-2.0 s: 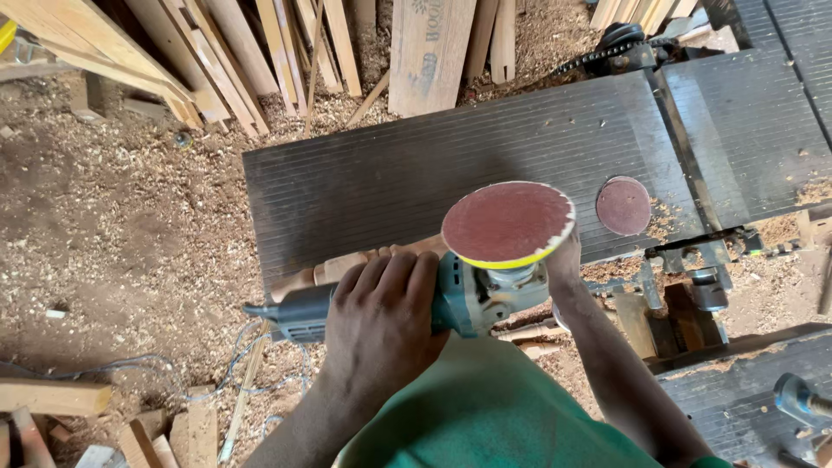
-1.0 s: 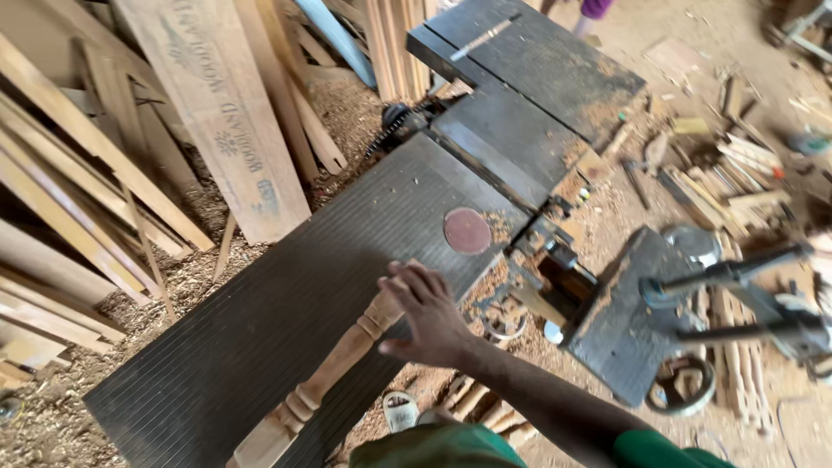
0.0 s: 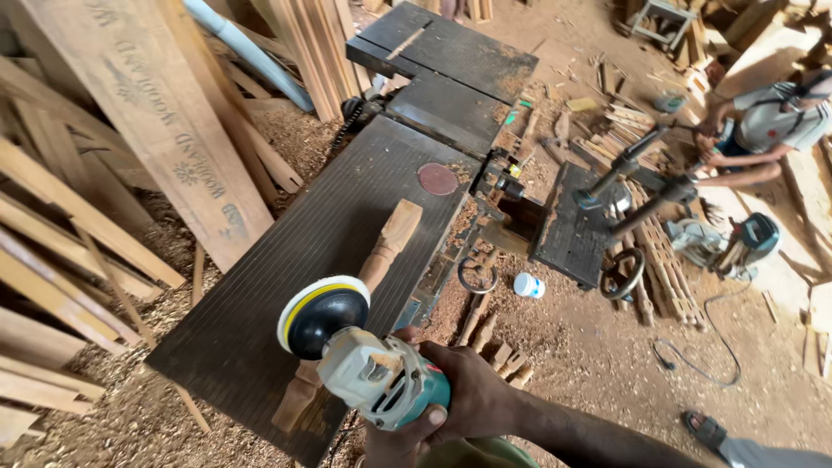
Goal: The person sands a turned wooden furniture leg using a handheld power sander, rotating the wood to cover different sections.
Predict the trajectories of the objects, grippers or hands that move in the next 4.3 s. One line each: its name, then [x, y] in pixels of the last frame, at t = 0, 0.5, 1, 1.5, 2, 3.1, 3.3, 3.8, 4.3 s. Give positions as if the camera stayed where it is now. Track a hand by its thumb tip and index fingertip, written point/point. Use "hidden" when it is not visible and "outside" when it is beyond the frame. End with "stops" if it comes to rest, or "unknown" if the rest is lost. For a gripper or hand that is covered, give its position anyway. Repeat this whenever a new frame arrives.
teal handheld power sander: [400, 387] [401, 386] [423, 367] [458, 331] [477, 262] [502, 230] [498, 230] [491, 230] [489, 236]
left hand: [439, 411]/[400, 343] [445, 399]/[411, 353] [459, 389]/[428, 342] [499, 367]/[477, 318] [514, 293]/[486, 251] [391, 261]/[384, 286] [420, 290]/[419, 314] [478, 317]/[463, 313] [488, 329]/[469, 313]
right hand: [423, 440]/[408, 369] [424, 431]/[390, 348] [448, 447]/[410, 324] [465, 382]/[464, 303] [478, 314]/[470, 278] [494, 285]/[492, 260] [493, 284]/[491, 254] [488, 281]/[480, 251] [491, 289]/[478, 255]

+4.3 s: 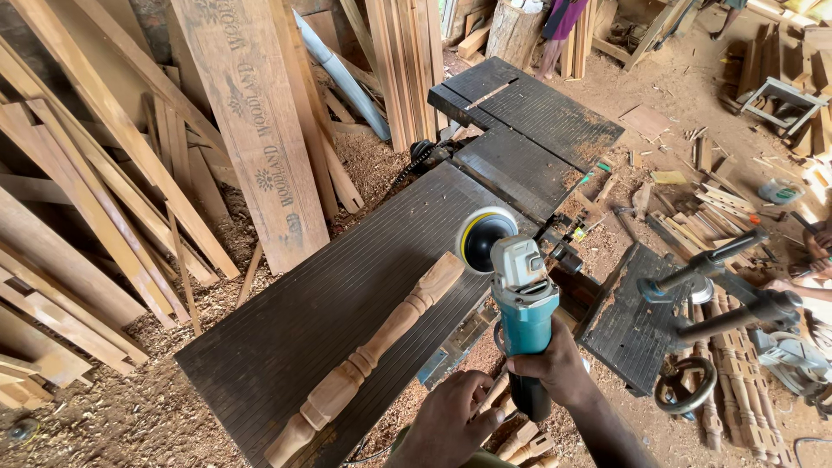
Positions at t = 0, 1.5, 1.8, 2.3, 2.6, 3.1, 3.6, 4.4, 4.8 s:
teal handheld power sander: [525, 307] [460, 347] [457, 352] [465, 335] [488, 306] [480, 302] [476, 309] [488, 307] [489, 302]
turned wooden furniture leg: [381, 341] [381, 341] [381, 341] [381, 341] [331, 378] [339, 380] [343, 376] [348, 378] [349, 378]
left hand: [500, 412]/[485, 385] [490, 388]/[489, 353] [489, 381]/[485, 356] [488, 379]/[481, 355] [354, 441]/[316, 404] [306, 467]/[270, 437] [314, 462]/[276, 433] stops
right hand: [514, 367]/[509, 324] [465, 418]/[476, 324] [464, 415]/[473, 338] [480, 391]/[470, 336] [502, 364]/[501, 315] [495, 358]/[493, 305] [491, 361]/[487, 313] [502, 358]/[501, 309] [500, 354]/[497, 308]

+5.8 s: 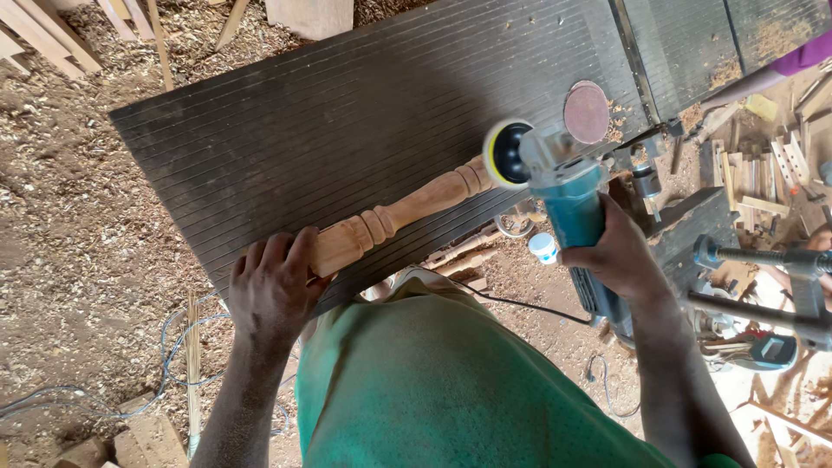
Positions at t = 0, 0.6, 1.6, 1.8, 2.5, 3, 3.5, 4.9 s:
teal handheld power sander: [569, 198] [594, 186] [576, 193] [576, 186] [630, 191] [586, 181] [585, 195] [561, 185]
left hand: [333, 276]/[308, 235] [333, 276]/[309, 236] [336, 274]/[311, 234] [334, 273]/[309, 232] [318, 290]/[281, 237] [324, 269]/[299, 234] [318, 275]/[293, 237] [316, 270]/[287, 235]
right hand: [563, 257]/[583, 207] [574, 244]/[596, 192] [566, 253]/[591, 202] [570, 248]/[588, 203] [606, 247]/[618, 204] [574, 241]/[589, 200] [572, 252]/[601, 192] [554, 248]/[578, 196]

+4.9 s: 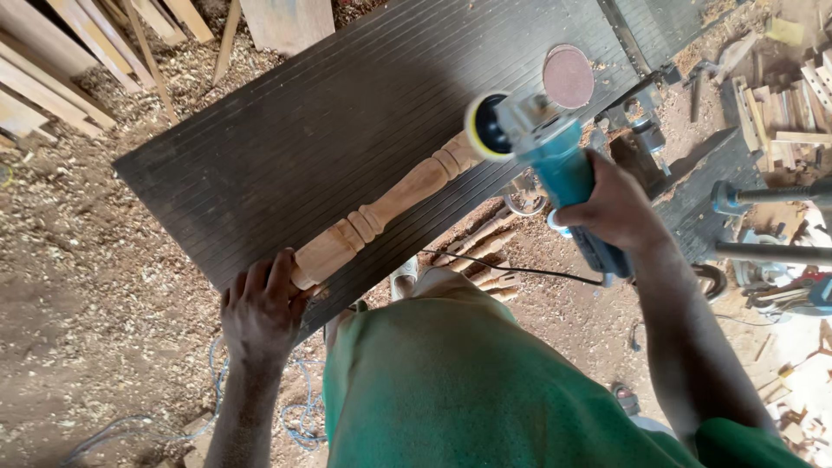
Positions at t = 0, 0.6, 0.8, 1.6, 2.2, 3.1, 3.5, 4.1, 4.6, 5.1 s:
teal handheld power sander: [555, 156] [575, 151] [541, 161] [643, 145] [648, 148] [581, 165] [574, 171] [572, 166] [543, 182] [553, 173]
turned wooden furniture leg: [387, 207] [385, 210] [384, 211] [387, 212] [389, 228] [388, 220] stops
left hand: [320, 279]/[288, 250] [313, 287]/[282, 255] [313, 285]/[283, 254] [314, 285]/[281, 252] [321, 306]/[288, 280] [335, 291]/[292, 263] [335, 295]/[293, 265] [337, 294]/[293, 267] [332, 293]/[291, 264] [330, 291]/[292, 261]
right hand: [555, 222]/[576, 164] [571, 212]/[591, 157] [551, 226]/[565, 170] [629, 207]/[643, 162] [625, 211]/[634, 164] [575, 231]/[590, 176] [565, 240]/[584, 181] [568, 228]/[587, 174] [556, 239]/[572, 176] [558, 237]/[574, 175]

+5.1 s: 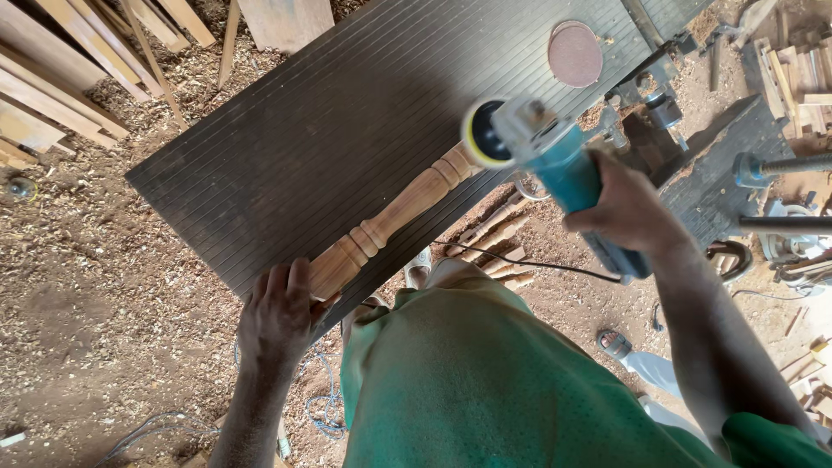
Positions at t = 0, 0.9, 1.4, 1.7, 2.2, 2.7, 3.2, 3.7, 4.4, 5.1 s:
teal handheld power sander: [559, 161] [581, 149] [581, 148] [565, 156] [582, 143] [546, 169] [550, 161] [573, 146] [545, 175] [626, 138]
right hand: [568, 227]/[581, 161] [573, 223]/[588, 159] [573, 220]/[586, 159] [565, 228]/[575, 170] [571, 216]/[588, 157] [558, 227]/[571, 166] [559, 225]/[568, 163] [566, 218]/[580, 160] [558, 233]/[569, 172] [614, 200]/[631, 147]

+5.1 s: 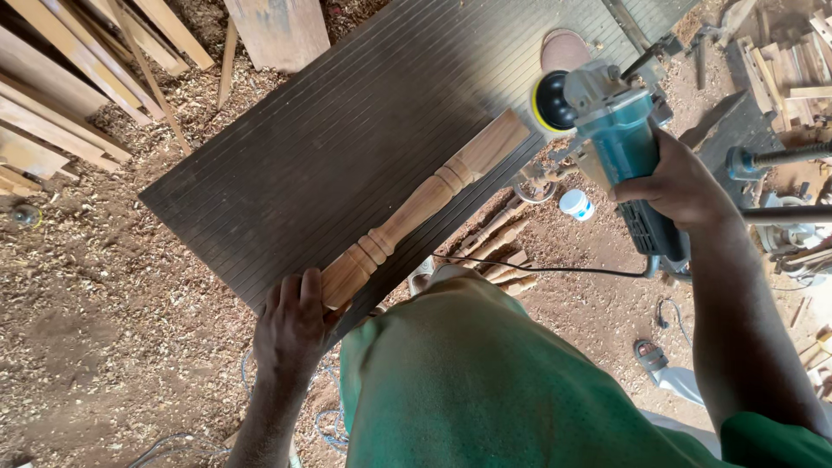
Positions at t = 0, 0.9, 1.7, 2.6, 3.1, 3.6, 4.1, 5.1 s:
teal handheld power sander: [620, 134] [555, 164] [641, 131] [552, 179] [653, 171] [635, 172] [581, 149] [545, 161]
left hand: [353, 304]/[313, 278] [352, 307]/[315, 277] [353, 301]/[312, 278] [355, 300]/[315, 278] [362, 300]/[320, 272] [334, 298]/[310, 266] [354, 299]/[315, 258] [351, 295]/[317, 263]
right hand: [612, 195]/[626, 142] [566, 220]/[574, 163] [628, 197]/[643, 150] [563, 237]/[574, 173] [637, 232]/[646, 187] [620, 237]/[630, 186] [579, 215]/[587, 155] [555, 220]/[566, 161]

